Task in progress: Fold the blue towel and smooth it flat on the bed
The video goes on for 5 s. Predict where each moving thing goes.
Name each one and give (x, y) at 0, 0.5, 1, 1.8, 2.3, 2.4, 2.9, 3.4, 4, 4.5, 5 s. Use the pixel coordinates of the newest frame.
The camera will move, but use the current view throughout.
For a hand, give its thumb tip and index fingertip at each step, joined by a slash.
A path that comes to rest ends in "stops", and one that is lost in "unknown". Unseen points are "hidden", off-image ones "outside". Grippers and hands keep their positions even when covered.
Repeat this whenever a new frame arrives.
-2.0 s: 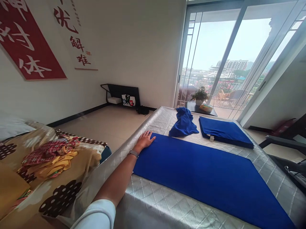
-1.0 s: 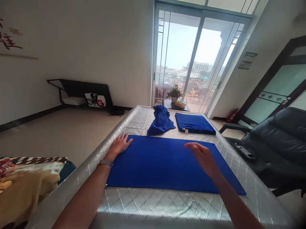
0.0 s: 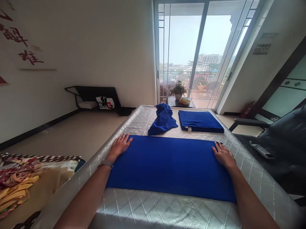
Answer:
left hand: (131, 139)/(128, 134) (165, 143)/(161, 137) (155, 142)/(154, 136) (135, 138)/(132, 134) (135, 139)/(132, 134) (134, 139)/(131, 134) (134, 138)/(129, 133) (172, 149)/(168, 140) unknown
right hand: (214, 148)/(216, 142) (214, 147)/(216, 143) (213, 147)/(216, 142) (186, 145)/(186, 139) (193, 147)/(195, 140) (205, 147)/(208, 141) (213, 147)/(217, 142) (214, 147)/(217, 142) (222, 139)/(223, 132) unknown

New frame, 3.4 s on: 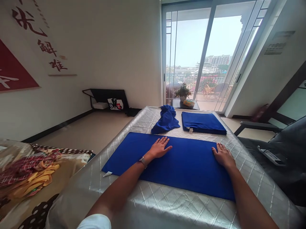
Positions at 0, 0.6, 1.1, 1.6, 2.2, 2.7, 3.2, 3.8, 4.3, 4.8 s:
right hand: (213, 148)/(217, 143) (219, 140)/(222, 132) unknown

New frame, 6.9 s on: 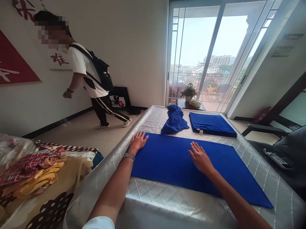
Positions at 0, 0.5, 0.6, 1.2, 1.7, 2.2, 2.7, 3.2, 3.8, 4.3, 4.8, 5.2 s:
left hand: (148, 136)/(144, 132) (148, 136)/(145, 131) (147, 136)/(144, 131) (169, 148)/(169, 143) (158, 156)/(155, 147) (140, 155)/(136, 146) (139, 155)/(136, 146) (138, 156)/(135, 146) (183, 171)/(181, 157) (151, 162)/(148, 150) (143, 162)/(138, 150) (143, 161)/(139, 150)
right hand: (189, 151)/(191, 144) (206, 158)/(210, 150) (216, 159)/(220, 152) (228, 159)/(233, 154) (228, 159)/(232, 153) (206, 160)/(207, 152) (194, 170)/(197, 158) (238, 181)/(237, 170) (238, 185)/(234, 175) (237, 185)/(234, 173) (233, 175)/(234, 164) (181, 163)/(184, 152)

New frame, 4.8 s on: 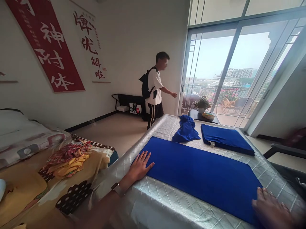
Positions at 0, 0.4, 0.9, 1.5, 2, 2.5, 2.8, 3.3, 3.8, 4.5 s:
left hand: (154, 164)/(150, 153) (154, 163)/(151, 153) (153, 163)/(150, 153) (165, 158)/(159, 149) (188, 164)/(183, 154) (156, 149)/(150, 143) (156, 149)/(151, 143) (156, 149)/(151, 143) (155, 149)/(150, 143) (197, 160)/(193, 151)
right hand: (248, 196)/(249, 185) (189, 171)/(193, 162) (234, 185)/(235, 176) (242, 185)/(247, 177) (242, 184)/(247, 178) (243, 184)/(248, 178) (243, 182)/(247, 177) (189, 162)/(193, 155) (238, 172)/(246, 169) (239, 171)/(246, 169)

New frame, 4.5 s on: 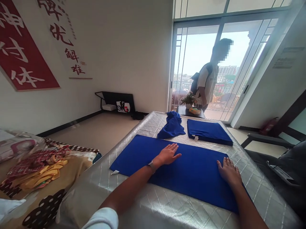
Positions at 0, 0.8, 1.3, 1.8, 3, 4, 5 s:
left hand: (179, 154)/(178, 146) (143, 139)/(139, 135) (143, 139)/(139, 135) (143, 139)/(139, 135) (173, 146)/(172, 140) (144, 139)/(141, 135) (144, 139)/(141, 135)
right hand: (219, 161)/(225, 158) (219, 162)/(226, 159) (184, 152)/(186, 147) (191, 152)/(193, 147) (217, 156)/(221, 152) (218, 156)/(222, 152) (196, 153)/(199, 148)

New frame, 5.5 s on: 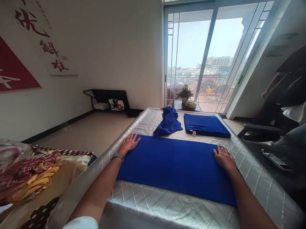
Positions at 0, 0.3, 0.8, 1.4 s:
left hand: (140, 138)/(135, 134) (161, 139)/(159, 134) (158, 143)/(156, 137) (139, 139)/(135, 134)

